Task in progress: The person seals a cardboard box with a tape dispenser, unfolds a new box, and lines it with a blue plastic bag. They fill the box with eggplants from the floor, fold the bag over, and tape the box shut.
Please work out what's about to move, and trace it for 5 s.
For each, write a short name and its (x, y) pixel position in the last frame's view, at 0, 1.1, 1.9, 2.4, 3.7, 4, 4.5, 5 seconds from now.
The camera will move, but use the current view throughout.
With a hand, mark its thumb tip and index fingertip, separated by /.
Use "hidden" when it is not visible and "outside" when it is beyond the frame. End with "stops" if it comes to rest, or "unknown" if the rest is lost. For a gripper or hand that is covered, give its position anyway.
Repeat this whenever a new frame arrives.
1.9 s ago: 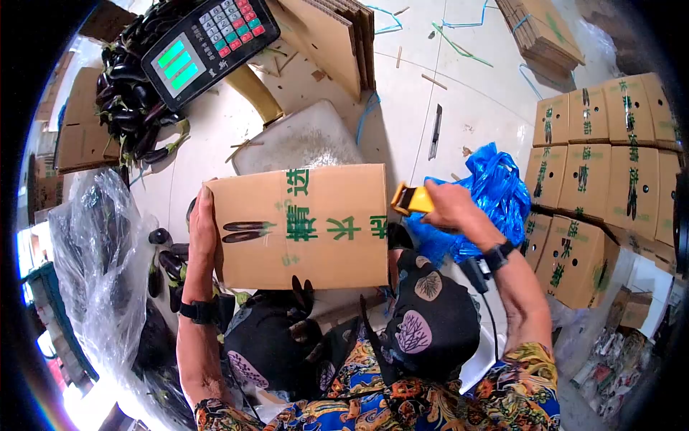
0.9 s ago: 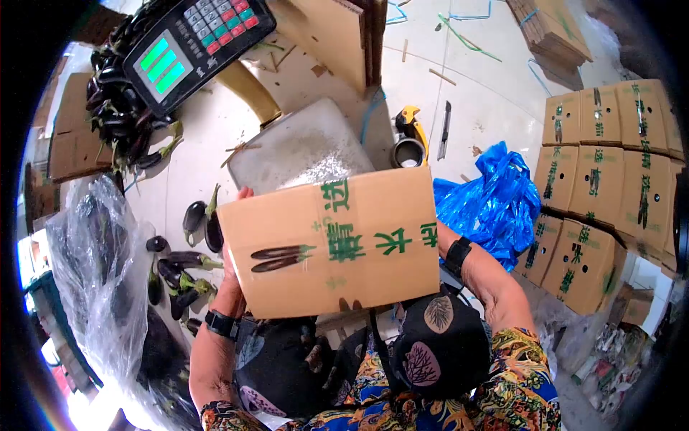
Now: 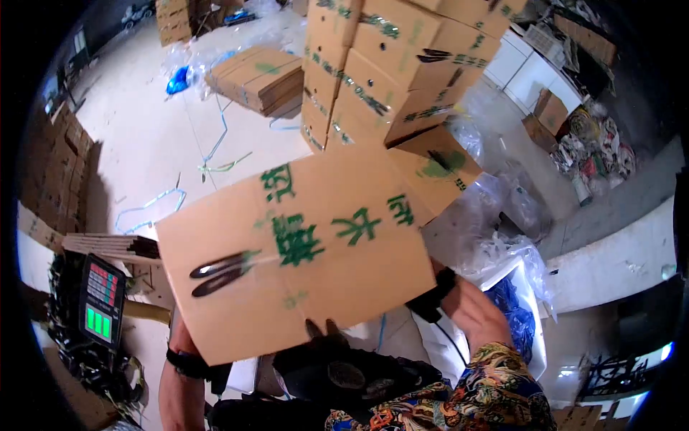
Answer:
sealed cardboard box with green-printed tape: (296, 253) (460, 141) (435, 150) stops
foldable brown cardboard box: hidden hidden hidden (108, 254) (144, 239) (120, 223) (61, 275) (178, 391)
left hand: (173, 287)/(200, 267) (464, 177)/(434, 152) (216, 361)/(222, 348) (233, 383)/(238, 374) (237, 382)/(238, 371) (239, 386)/(239, 373) (233, 412)/(225, 398) outside
right hand: (396, 235)/(374, 247) (498, 165)/(490, 164) (191, 220)/(197, 222) (143, 237)/(139, 232) (155, 232)/(160, 218) (163, 220)/(167, 208) (173, 346)/(175, 309) (225, 380)/(227, 364)

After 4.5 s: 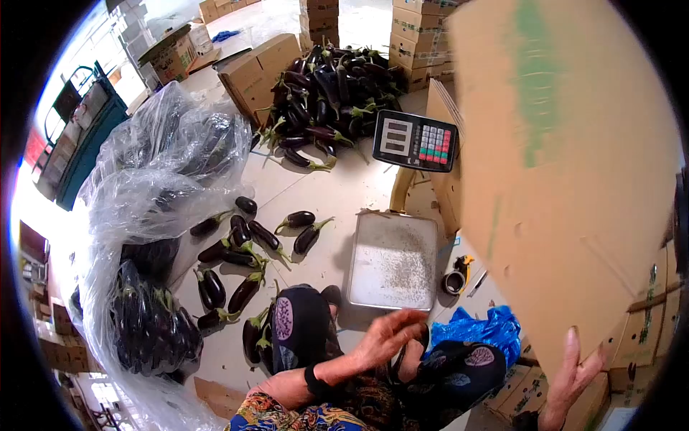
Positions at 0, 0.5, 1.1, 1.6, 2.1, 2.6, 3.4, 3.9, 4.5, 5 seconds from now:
foldable brown cardboard box: (560, 183) (424, 270) (444, 283) (445, 278) (432, 273) (420, 264) (405, 260) (416, 270) (424, 270) (428, 261)
left hand: (418, 330)/(424, 318) outside outside outside outside (456, 347)/(458, 334) (379, 188)/(357, 152) (357, 212)/(350, 202) (397, 253)/(378, 250) (392, 251)/(382, 251)
right hand: (575, 332)/(579, 323) (450, 321)/(461, 320) (460, 316)/(469, 315) (464, 314)/(471, 309) (456, 314)/(465, 310) (451, 309)/(455, 310) (437, 290)/(428, 284) (476, 246)/(483, 252) (459, 228)/(468, 231) (459, 270)/(464, 250)

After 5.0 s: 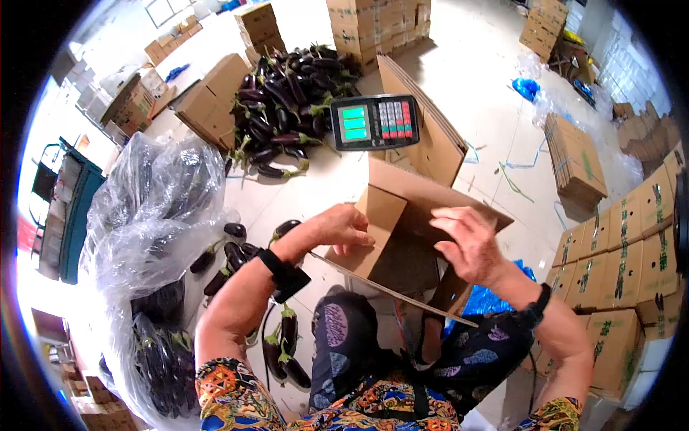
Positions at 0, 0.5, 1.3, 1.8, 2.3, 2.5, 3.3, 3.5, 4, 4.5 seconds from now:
yellow tape dispenser: (462, 233) (462, 233) (462, 233) (462, 233) (462, 233) (462, 235) (460, 242) (468, 242) (536, 199) (422, 222)
foldable brown cardboard box: (407, 242) (417, 237) (405, 252) (408, 253) (410, 255) (408, 251) (417, 257) (416, 258) (414, 249) (394, 253)
left hand: (371, 241)/(361, 242) (357, 218)/(349, 185) (314, 242)/(329, 253) (304, 262)/(309, 270) (376, 201)/(377, 192) (365, 198)/(367, 193) (372, 196)/(375, 193) (370, 199)/(372, 194) (374, 197)/(374, 191) (368, 198)/(369, 193)
right hand: (440, 245)/(438, 222) (388, 258)/(377, 230) (411, 286)/(421, 234) unknown

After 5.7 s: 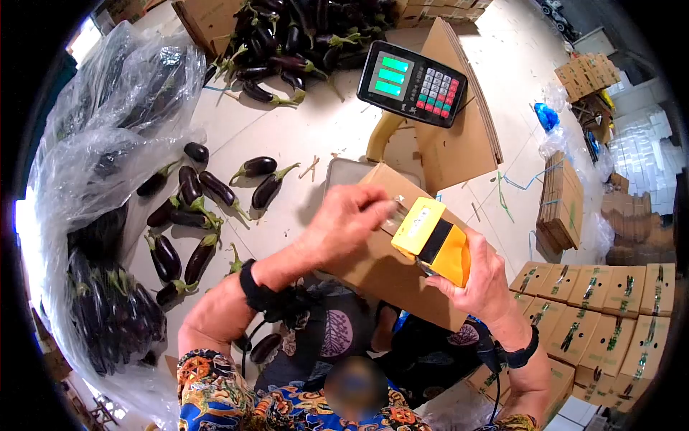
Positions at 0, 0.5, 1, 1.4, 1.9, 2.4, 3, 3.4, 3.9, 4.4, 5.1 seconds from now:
yellow tape dispenser: (434, 241) (430, 246) (427, 246) (429, 247) (417, 237) (479, 296) (468, 303) (452, 310) (435, 281) (454, 249) (454, 249)
foldable brown cardboard box: (393, 253) (382, 243) (377, 235) (376, 241) (390, 248) (454, 273) (477, 276) (483, 282) (480, 274) (482, 260) (453, 252)
left hand: (391, 203)/(387, 210) (285, 168)/(283, 181) (341, 205)/(338, 210) (339, 194)/(337, 191) (394, 172)/(391, 163) (388, 189)/(389, 175) (401, 184)/(392, 157) (409, 189)/(401, 161) (401, 183)/(396, 157) (409, 177)/(396, 157) (327, 127)/(319, 139)
right hand: (428, 280)/(463, 230) (428, 278)/(460, 230) (426, 274)/(452, 227) (426, 274)/(450, 229) (423, 267)/(449, 225) (485, 321)/(510, 292) (468, 316)/(489, 297) (458, 326)/(472, 312) (444, 289)/(446, 281) (500, 251)/(492, 237) (459, 233)/(436, 231)

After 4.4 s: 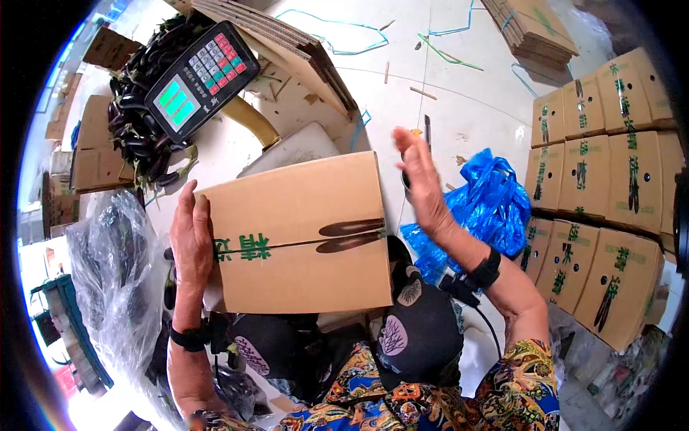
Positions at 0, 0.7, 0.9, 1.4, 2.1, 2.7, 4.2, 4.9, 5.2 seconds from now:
foldable brown cardboard box: (296, 235) (269, 237) (275, 269) (249, 271) (297, 225) (304, 234) (290, 239) (287, 243) (287, 243)
blue plastic bag: hidden hidden hidden hidden hidden hidden (458, 239) (557, 303) (518, 380)
left hand: (200, 198)/(194, 183) (155, 212)/(175, 209) (152, 222)/(178, 217) (228, 242)/(200, 230) (224, 251)/(209, 239) (237, 244)/(243, 227) (253, 289)/(240, 266) (498, 360)/(498, 248) (499, 327)/(533, 265)
right hand: (410, 148)/(398, 133) (352, 162)/(339, 176) (380, 140)/(360, 135) (287, 367)/(283, 360) (365, 175)/(363, 170) (344, 199)/(351, 195) (457, 242)/(468, 240) (602, 254)/(584, 236) (635, 357)/(615, 328)

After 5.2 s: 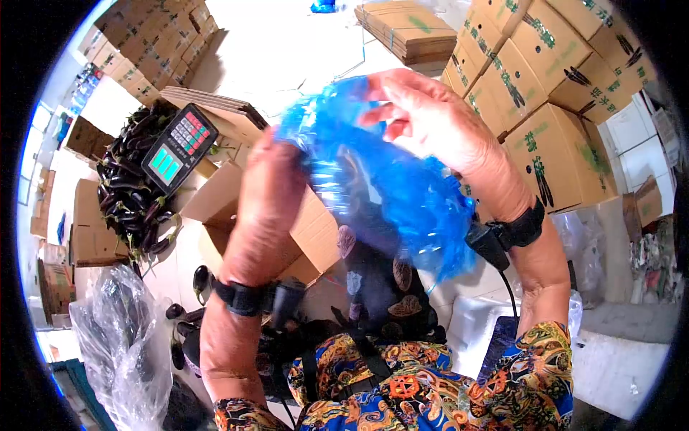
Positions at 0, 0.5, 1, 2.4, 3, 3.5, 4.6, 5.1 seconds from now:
blue plastic bag: (366, 172) (192, 274) (154, 289) (281, 237) (243, 260) (250, 263) (251, 285) (226, 292)
left hand: (299, 127)/(310, 110) (115, 282)/(139, 261) (109, 328)/(125, 308) (245, 237)/(239, 221) (196, 237)/(202, 233) (217, 240)/(217, 241) (159, 269)/(162, 270) (156, 291)/(157, 286)
right hand: (386, 87)/(362, 96) (350, 212)/(343, 175) (274, 231)/(273, 230) (278, 180)/(267, 190) (247, 195)/(240, 202) (242, 206)/(238, 205) (296, 209)/(280, 168) (258, 223)/(265, 223)

